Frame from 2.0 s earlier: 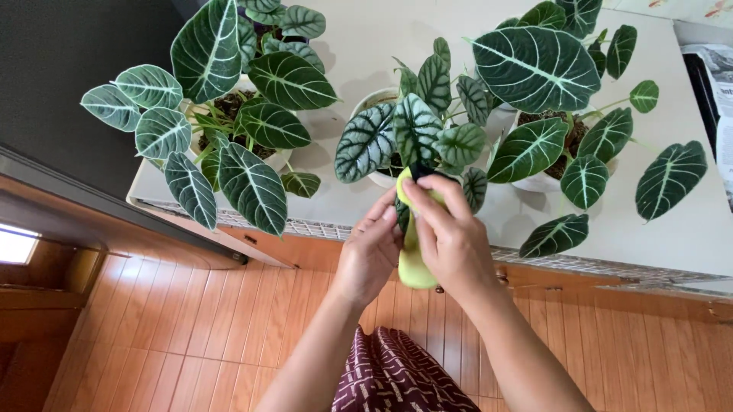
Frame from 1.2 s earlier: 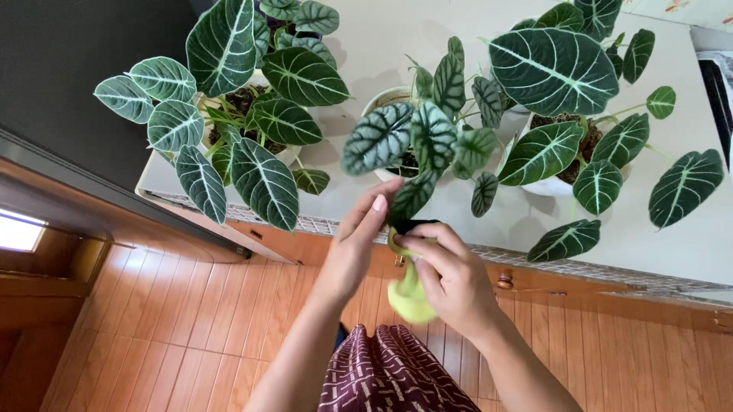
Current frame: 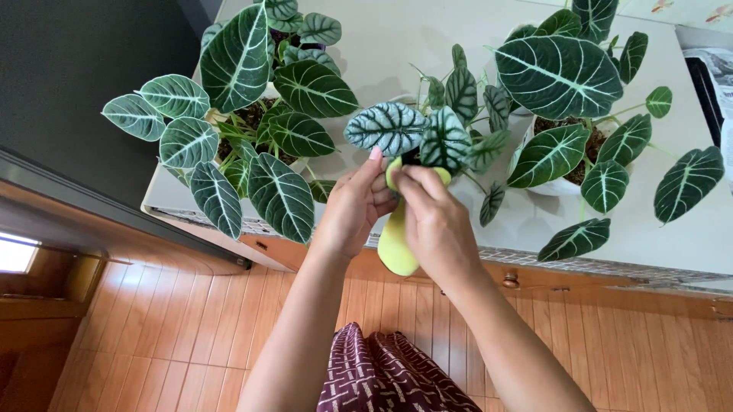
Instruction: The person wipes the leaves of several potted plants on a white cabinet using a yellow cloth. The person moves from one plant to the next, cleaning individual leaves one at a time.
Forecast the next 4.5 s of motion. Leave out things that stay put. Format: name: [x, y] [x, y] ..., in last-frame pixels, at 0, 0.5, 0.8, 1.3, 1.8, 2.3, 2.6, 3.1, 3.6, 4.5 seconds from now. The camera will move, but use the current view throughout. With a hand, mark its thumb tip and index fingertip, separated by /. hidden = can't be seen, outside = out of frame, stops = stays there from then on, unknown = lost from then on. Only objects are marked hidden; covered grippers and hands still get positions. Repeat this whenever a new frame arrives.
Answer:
yellow cloth: [397, 231] [472, 284] [498, 282] [465, 250] [437, 257] [410, 269] [483, 282] [429, 226] [435, 243] [483, 205]
left hand: [376, 154]/[400, 166] [388, 190]/[377, 182] [428, 224]/[426, 189] [414, 207]/[407, 178] [356, 200]/[361, 162] [424, 215]/[407, 190] [418, 210]/[406, 196] [362, 197]/[409, 177] [376, 204]/[417, 181] [442, 165]/[417, 131]
right hand: [409, 193]/[389, 178] [491, 239]/[477, 221] [496, 250]/[486, 232] [467, 211]/[478, 170] [423, 224]/[428, 197] [410, 237]/[399, 224] [481, 251]/[466, 235] [428, 220]/[405, 202] [435, 214]/[416, 204] [493, 154]/[480, 135]

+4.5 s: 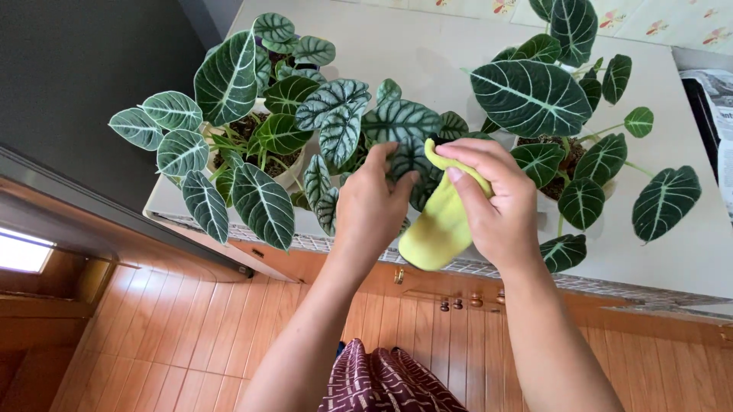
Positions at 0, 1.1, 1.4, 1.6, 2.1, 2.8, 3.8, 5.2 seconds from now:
yellow cloth: [442, 215] [406, 208] [415, 231] [411, 240] [465, 261] [436, 263] [400, 246] [389, 248]
potted plant with silvery dark-veined leaves: [387, 151] [387, 151] [387, 151] [387, 151] [395, 155] [400, 145] [396, 139] [396, 139]
left hand: [412, 177]/[390, 145] [362, 137]/[394, 145] [380, 149]/[392, 157] [389, 138]/[392, 138] [361, 216]/[382, 243] [332, 182]/[349, 171] [383, 200]/[391, 185] [351, 184]/[395, 177]
right hand: [452, 167]/[438, 149] [408, 194]/[394, 188] [408, 157]/[394, 143] [416, 219]/[397, 212] [459, 206]/[450, 191] [423, 207]/[429, 206] [406, 220]/[391, 204] [398, 234]/[382, 224]

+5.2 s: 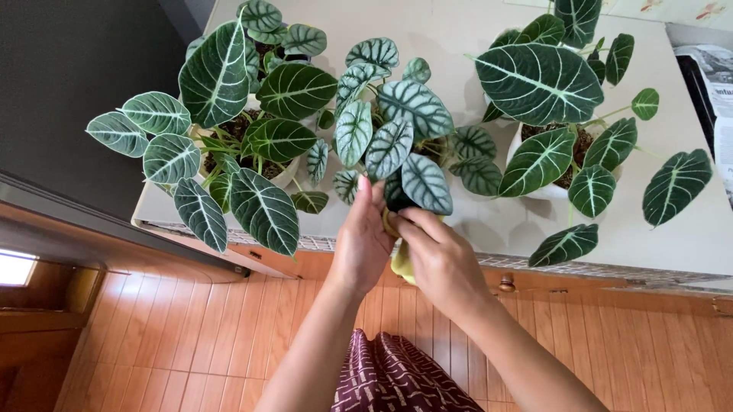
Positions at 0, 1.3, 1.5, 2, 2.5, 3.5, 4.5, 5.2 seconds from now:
yellow cloth: [401, 250] [493, 240] [487, 232] [529, 236] [484, 239] [465, 247] [457, 268] [439, 254]
potted plant with silvery dark-veined leaves: [397, 135] [397, 135] [397, 135] [397, 135] [397, 135] [409, 131] [416, 131] [416, 131]
left hand: [357, 184]/[401, 173] [482, 197]/[461, 149] [473, 220]/[439, 178] [451, 181]/[456, 170] [427, 185]/[450, 178] [432, 190]/[437, 169] [439, 201]/[422, 206] [384, 189]/[427, 178]
right hand: [409, 234]/[392, 224] [482, 183]/[475, 169] [483, 180]/[473, 165] [542, 178]/[534, 157] [473, 187]/[457, 181] [456, 200]/[455, 157] [471, 246]/[480, 223] [443, 239]/[425, 227]

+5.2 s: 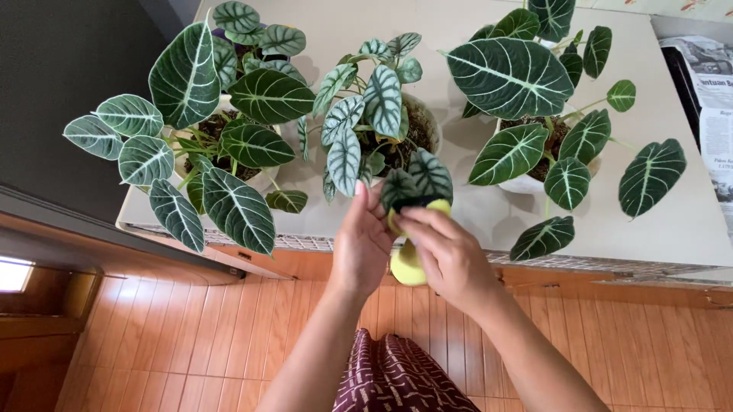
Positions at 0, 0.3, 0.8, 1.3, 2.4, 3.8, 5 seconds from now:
yellow cloth: [410, 250] [428, 249] [426, 246] [471, 246] [433, 227] [397, 254] [425, 183]
left hand: [355, 185]/[400, 175] [369, 192]/[406, 181] [386, 193]/[413, 187] [381, 202]/[389, 182] [358, 197]/[394, 171] [395, 205]/[378, 180] [395, 124]/[393, 104]
right hand: [415, 234]/[396, 222] [418, 194]/[398, 182] [424, 197]/[406, 188] [453, 181]/[437, 167] [418, 183]/[400, 168] [409, 212]/[386, 199] [424, 123]/[415, 107]

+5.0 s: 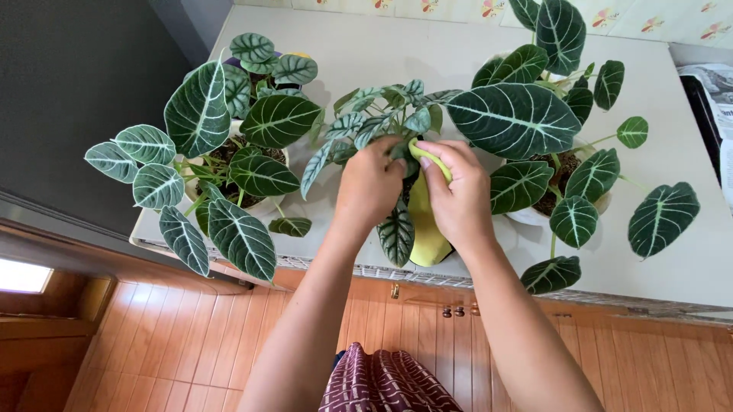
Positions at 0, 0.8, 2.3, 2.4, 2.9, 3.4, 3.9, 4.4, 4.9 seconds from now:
yellow cloth: [425, 217] [416, 210] [398, 235] [378, 217] [372, 227] [374, 226] [433, 269] [439, 262] [387, 275]
potted plant with silvery dark-veined leaves: [389, 147] [389, 147] [389, 147] [389, 147] [389, 147] [389, 147] [389, 147] [394, 159] [390, 164]
left hand: [396, 158]/[396, 137] [390, 180]/[398, 162] [376, 151]/[383, 126] [354, 147]/[365, 136] [337, 139]/[375, 134] [327, 132]/[371, 127] [265, 159]/[298, 129] [257, 218]/[298, 202] [305, 197]/[334, 181]
right hand: [425, 159]/[416, 144] [406, 174]/[394, 162] [387, 168]/[369, 145] [383, 169]/[364, 153] [377, 187]/[358, 173] [384, 200]/[357, 178] [412, 226]/[420, 221] [449, 178]/[452, 166] [375, 232]/[392, 222]

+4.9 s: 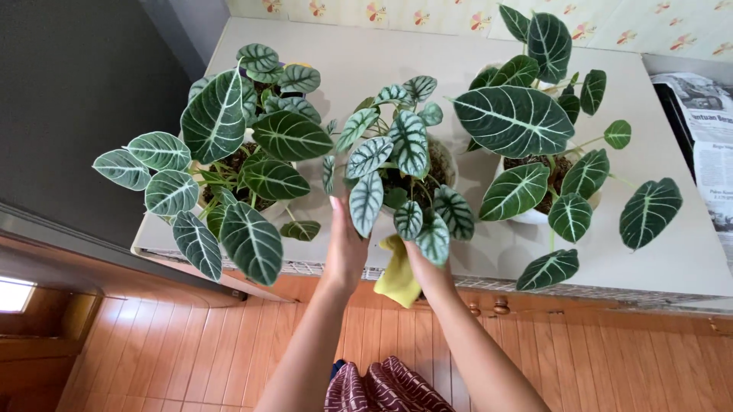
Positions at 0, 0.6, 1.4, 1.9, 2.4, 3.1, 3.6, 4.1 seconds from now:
yellow cloth: [399, 275] [433, 271] [434, 277] [441, 320] [417, 306] [430, 294] [382, 249] [377, 177]
potted plant with silvery dark-veined leaves: [401, 167] [395, 173] [405, 181] [406, 180] [406, 180] [406, 180] [393, 136] [390, 66]
left hand: [326, 198]/[348, 184] [342, 240]/[333, 220] [398, 258]/[405, 250] [405, 262]/[409, 230] [385, 263]/[406, 238] [334, 232]/[341, 224] [343, 179]/[357, 165] [336, 171]/[339, 159]
right hand: [386, 233]/[400, 224] [431, 204]/[436, 198] [445, 226]/[444, 219] [439, 290]/[436, 247] [425, 251]/[408, 235] [424, 251]/[429, 240] [396, 184]/[406, 191] [387, 117]/[395, 122]

